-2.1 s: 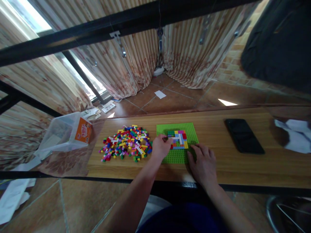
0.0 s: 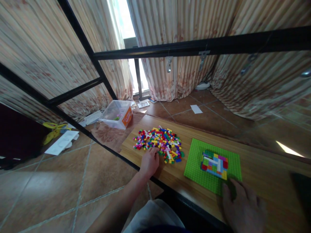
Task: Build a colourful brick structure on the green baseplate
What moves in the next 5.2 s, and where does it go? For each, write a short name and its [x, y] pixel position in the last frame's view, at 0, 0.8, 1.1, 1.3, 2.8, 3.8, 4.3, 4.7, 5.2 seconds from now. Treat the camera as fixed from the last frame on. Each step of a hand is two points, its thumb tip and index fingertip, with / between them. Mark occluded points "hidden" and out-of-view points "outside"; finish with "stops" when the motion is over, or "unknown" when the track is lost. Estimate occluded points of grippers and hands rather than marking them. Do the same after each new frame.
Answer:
left hand: [157, 154]/[161, 152] [153, 145]/[152, 139] [151, 146]/[154, 140] [152, 148]/[159, 142] [157, 132]/[159, 128] [160, 130]/[161, 131] [163, 133]/[168, 133] [165, 137]/[167, 137] [193, 170]/[194, 167]

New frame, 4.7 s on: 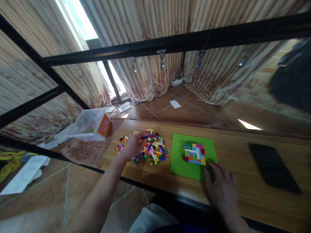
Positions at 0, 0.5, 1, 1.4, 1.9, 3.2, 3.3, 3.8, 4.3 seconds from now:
blue brick: hidden [176, 164] [162, 166] [152, 161] [184, 158] [188, 147] stops
small dark brick: hidden hidden [163, 159] [161, 148] hidden hidden hidden hidden hidden
left hand: [146, 140]/[148, 139] [175, 167]/[176, 164] [161, 168]/[162, 167] [152, 162]/[152, 160] [180, 157]/[181, 156] [185, 154]/[186, 144] [185, 152]/[186, 144] [184, 149]/[186, 145] [185, 145]/[185, 143]
right hand: [206, 170]/[209, 164] [180, 167]/[180, 159] [169, 164]/[165, 161] [161, 152]/[156, 146] [185, 159]/[181, 156] [190, 148]/[187, 147] [190, 148]/[187, 147] [194, 146]/[192, 143] [192, 145]/[191, 143]

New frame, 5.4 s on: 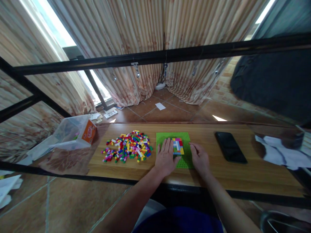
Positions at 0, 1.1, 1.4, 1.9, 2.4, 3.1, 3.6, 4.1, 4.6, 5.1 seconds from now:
green brick: hidden hidden hidden hidden hidden [144, 142] [147, 151] [156, 164] [163, 166] [170, 169]
small red brick: hidden hidden hidden hidden hidden [142, 140] [144, 151] [152, 165] [162, 169] [165, 165]
left hand: [179, 156]/[174, 141] [147, 176]/[147, 163] [139, 168]/[141, 162] [140, 162]/[142, 159] [141, 163]/[142, 162] [141, 163]/[142, 162] [141, 161]/[139, 152] [156, 166]/[155, 165] [167, 173]/[165, 171] [169, 169]/[167, 166]
right hand: [192, 146]/[188, 145] [187, 152]/[185, 150] [154, 159]/[151, 157] [146, 156]/[145, 155] [137, 140]/[135, 138] [140, 143]/[138, 138] [147, 150]/[146, 146] [156, 164]/[155, 163] [164, 170]/[164, 169] [170, 165]/[169, 165]

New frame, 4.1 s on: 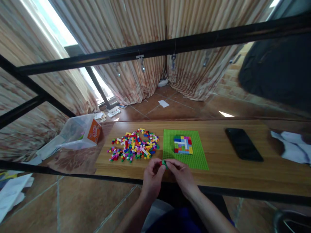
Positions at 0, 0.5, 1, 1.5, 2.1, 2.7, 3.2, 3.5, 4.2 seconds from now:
green brick: [164, 162] [172, 165] [179, 168] [184, 163] [190, 158] [181, 148] [180, 149] [180, 149] hidden
small red brick: [161, 164] [171, 168] [174, 164] [173, 162] [149, 145] hidden hidden hidden hidden
left hand: [165, 165]/[163, 164] [177, 173]/[174, 170] [179, 168]/[176, 165] [177, 167]/[175, 163] [149, 147]/[151, 143] [150, 147]/[152, 140] [175, 157]/[175, 149] [178, 158]/[178, 146] [176, 161]/[178, 147]
right hand: [165, 163]/[164, 162] [174, 169]/[173, 168] [179, 164]/[178, 163] [178, 163]/[177, 163] [193, 156]/[190, 152] [181, 144]/[177, 145] [183, 145]/[178, 146] [182, 145]/[179, 148] [183, 147]/[179, 150]

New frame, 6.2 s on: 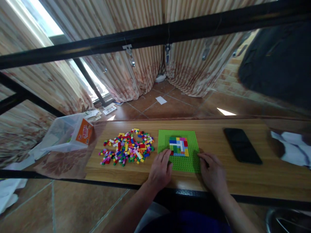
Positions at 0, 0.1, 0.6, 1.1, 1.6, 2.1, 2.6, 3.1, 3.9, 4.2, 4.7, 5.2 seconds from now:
right hand: [201, 159]/[197, 156] [201, 159]/[197, 156] [200, 158]/[197, 154] [184, 157]/[182, 152] [188, 155]/[188, 149] [187, 156]/[187, 150] [172, 154]/[171, 148] [142, 149]/[139, 149] [177, 154]/[176, 149] [179, 150]/[178, 147] stops

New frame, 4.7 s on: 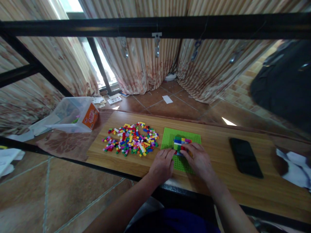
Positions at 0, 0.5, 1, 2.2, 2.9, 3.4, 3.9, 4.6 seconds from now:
left hand: [173, 161]/[177, 152] [173, 161]/[177, 153] [174, 162]/[177, 153] [177, 164]/[183, 151] [178, 164]/[182, 149] [175, 162]/[181, 146] stops
right hand: [181, 151]/[181, 147] [181, 149]/[182, 148] [180, 150]/[182, 151] [191, 158]/[184, 148] [190, 157]/[182, 149] [200, 165]/[196, 155] [199, 165]/[193, 157] [198, 166]/[193, 161]

